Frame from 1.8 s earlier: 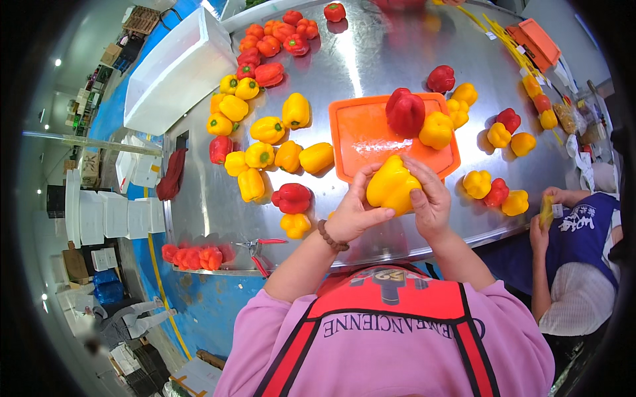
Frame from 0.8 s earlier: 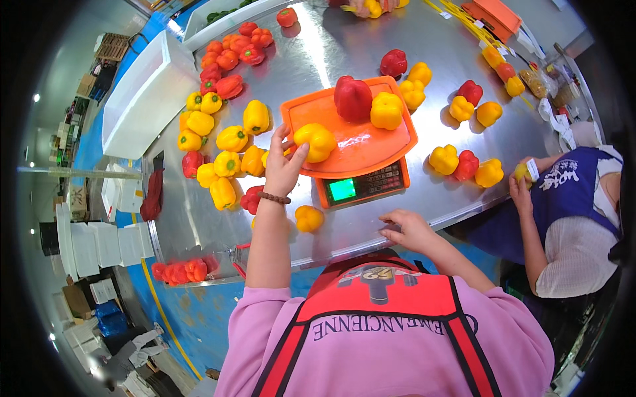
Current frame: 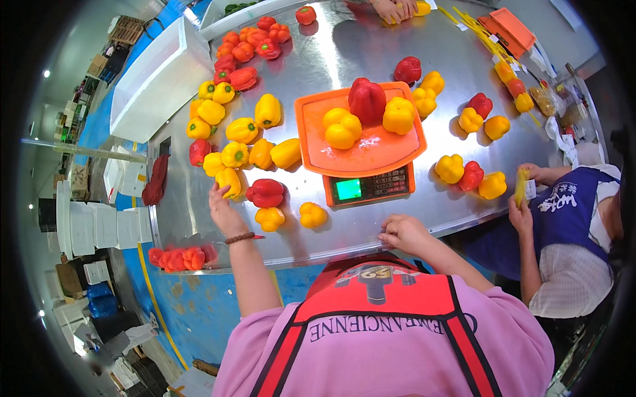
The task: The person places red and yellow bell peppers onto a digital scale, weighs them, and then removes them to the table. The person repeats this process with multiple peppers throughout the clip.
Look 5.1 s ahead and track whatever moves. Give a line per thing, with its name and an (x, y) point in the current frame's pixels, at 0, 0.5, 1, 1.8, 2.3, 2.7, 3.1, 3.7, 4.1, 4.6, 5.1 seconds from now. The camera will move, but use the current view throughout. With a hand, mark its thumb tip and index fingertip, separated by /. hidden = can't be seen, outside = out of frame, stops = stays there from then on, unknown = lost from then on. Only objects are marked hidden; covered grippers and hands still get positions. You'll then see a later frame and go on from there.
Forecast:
yellow bell pepper: (269, 217) (266, 220) (247, 221) (235, 208) (220, 234) (183, 260) (166, 242) (127, 232) stops
yellow bell pepper: (224, 93) (224, 93) (224, 93) (224, 93) (224, 93) (224, 93) (224, 93) (224, 93) (224, 93) (226, 93) (240, 158)
left hand: (214, 189)/(219, 182) (275, 222)/(249, 209) (256, 225)/(242, 214) (268, 222)/(237, 201) (285, 234)/(248, 214) (217, 251)/(200, 250) (185, 241)/(171, 243) (198, 144)/(183, 140) (219, 108)/(208, 105) (229, 103)/(220, 84) (222, 162)/(243, 147)
right hand: (381, 239)/(386, 234) (351, 244)/(345, 215) (321, 223)/(314, 196) (325, 173)/(318, 140) (285, 242)/(271, 206) (281, 248)/(267, 220) (261, 241)/(254, 224) (261, 210)/(259, 194) (278, 200)/(278, 184) (284, 198)/(285, 184) (263, 192)/(257, 150)

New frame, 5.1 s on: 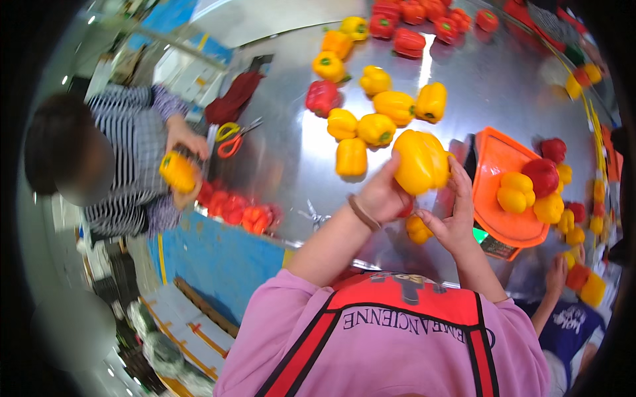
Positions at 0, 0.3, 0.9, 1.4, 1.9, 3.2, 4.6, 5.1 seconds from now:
yellow bell pepper: (516, 192) (516, 192) (516, 192) (515, 193) (519, 265) (449, 267) stops
dark red bell pepper: (541, 177) (541, 177) (541, 177) (541, 177) (541, 177) (541, 177) (541, 178) (578, 199)
yellow bell pepper: (420, 162) (434, 228) (491, 262) (469, 195) (517, 195) (515, 195) (515, 195) (503, 184)
left hand: (392, 150)/(417, 142) (403, 216)/(406, 191) (472, 239)/(477, 219) (470, 202)/(458, 172) (513, 202)/(509, 161) (507, 197)/(505, 170) (421, 167)/(412, 134) (498, 192)/(492, 164)
right hand: (420, 211)/(448, 169) (426, 249)/(446, 209) (482, 278)/(509, 241) (503, 206)/(526, 182) (508, 279)/(534, 257) (525, 238)/(549, 224) (548, 185)/(559, 163) (573, 212)/(584, 196)

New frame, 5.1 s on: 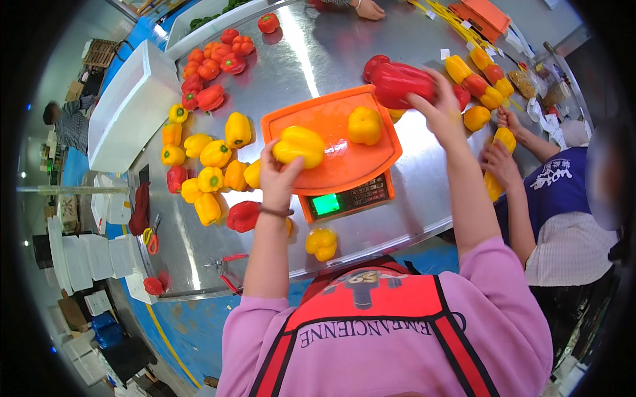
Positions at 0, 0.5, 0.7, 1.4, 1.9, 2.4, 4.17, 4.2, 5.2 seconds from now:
yellow bell pepper: (321, 244) (321, 244) (321, 244) (321, 244) (320, 246) (319, 247) (302, 180) (302, 182) (369, 120)
dark red bell pepper: (402, 85) (434, 165) stops
yellow bell pepper: (365, 126) (365, 126) (368, 123) (461, 163) stops
yellow bell pepper: (299, 147) (295, 159) (325, 168) (419, 191) stops
left hand: (295, 157)/(284, 139) (263, 167)/(293, 151) (298, 173)/(321, 157) (419, 209)/(421, 178) (329, 235)/(333, 226) (282, 245)/(253, 229) (312, 202)/(298, 198) (310, 203)/(297, 200) (194, 264)/(180, 267)
right hand: (407, 101)/(419, 75) (414, 158)/(425, 127) (363, 141)/(371, 101) (447, 163)/(459, 145) (421, 179)/(424, 156) (328, 259)/(308, 234) (337, 154)/(303, 165) (337, 155)/(304, 165) (366, 132)/(378, 93)

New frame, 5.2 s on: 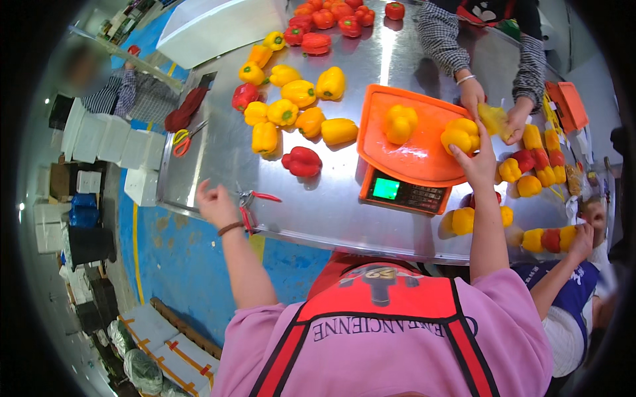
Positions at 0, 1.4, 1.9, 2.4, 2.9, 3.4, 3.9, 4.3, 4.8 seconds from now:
yellow bell pepper: (461, 137) (462, 126) (462, 126) (462, 126) (462, 126) (462, 126) (468, 123) (475, 148) (494, 123)
small yellow bell pepper: (399, 124) (399, 124) (399, 124) (399, 124) (399, 124) (399, 124) (388, 116) (379, 110) (384, 107)
red bell pepper: (302, 162) (444, 141) (430, 137) (430, 137) (430, 137) (430, 137) (431, 135) (406, 117) (354, 72)
left hand: (223, 184)/(207, 180) (438, 160)/(447, 120) (364, 243)/(366, 247) (349, 266)/(349, 270) (331, 271)/(329, 274) (314, 263)/(313, 264) (427, 158)/(420, 115) (396, 133)/(391, 100) (318, 77)/(352, 70)
right hand: (452, 145)/(475, 120) (395, 269)/(397, 257) (429, 290)/(430, 287) (414, 277)/(413, 281) (444, 253)/(444, 249) (476, 155)/(484, 134) (467, 133)/(478, 109) (495, 155)/(465, 144) (506, 127)/(501, 121)

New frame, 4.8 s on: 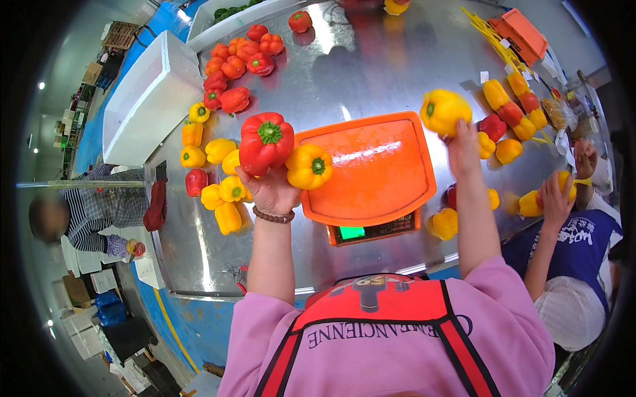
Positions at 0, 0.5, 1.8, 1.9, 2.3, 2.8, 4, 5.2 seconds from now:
yellow bell pepper: (445, 112) (424, 82) (423, 87) stops
small yellow bell pepper: (309, 167) (319, 87) (353, 66) (357, 71) (372, 80) stops
red bell pepper: (265, 143) (321, 60) (404, 58) (401, 59) (399, 72) stops
left hand: (233, 170)/(266, 134) (305, 65)/(307, 57) (350, 57)/(345, 57) (365, 69)/(349, 57) (368, 87)/(359, 63) (176, 243)/(176, 223) (191, 210)/(174, 197) (222, 209)/(190, 182)
right hand: (459, 113)/(452, 104) (420, 91)/(433, 70) (410, 64)/(410, 46) (400, 70)/(410, 47) (401, 76)/(405, 51) (420, 114)/(417, 96) (315, 51)/(332, 47) (203, 161)/(212, 157)

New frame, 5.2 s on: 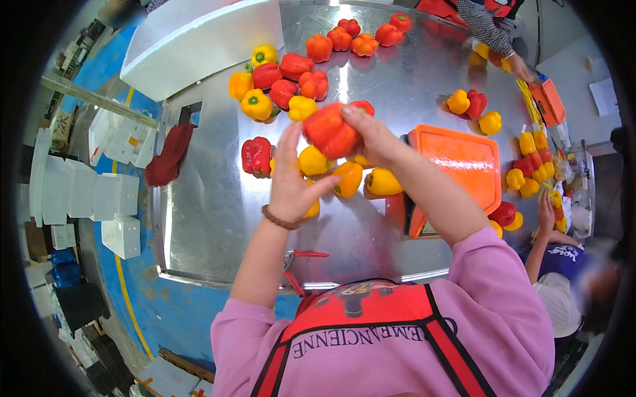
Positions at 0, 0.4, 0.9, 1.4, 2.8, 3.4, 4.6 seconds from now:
orange-red bell pepper: (332, 130) (430, 193) (503, 208) (487, 176) (505, 178) (495, 179) (483, 169)
yellow bell pepper: (314, 160) (314, 160) (314, 160) (314, 160) (435, 195) (448, 166) (448, 166)
left hand: (334, 175)/(301, 128) (425, 205)/(413, 165) (483, 220)/(486, 209) (366, 181)/(359, 184) (418, 199)/(443, 193) (290, 183)/(258, 171) (341, 107)/(343, 76)
right hand: (343, 109)/(326, 110) (442, 178)/(404, 170) (482, 220)/(487, 176) (467, 190)/(488, 157) (445, 228)/(465, 181) (474, 188)/(486, 159) (481, 190)/(500, 163)

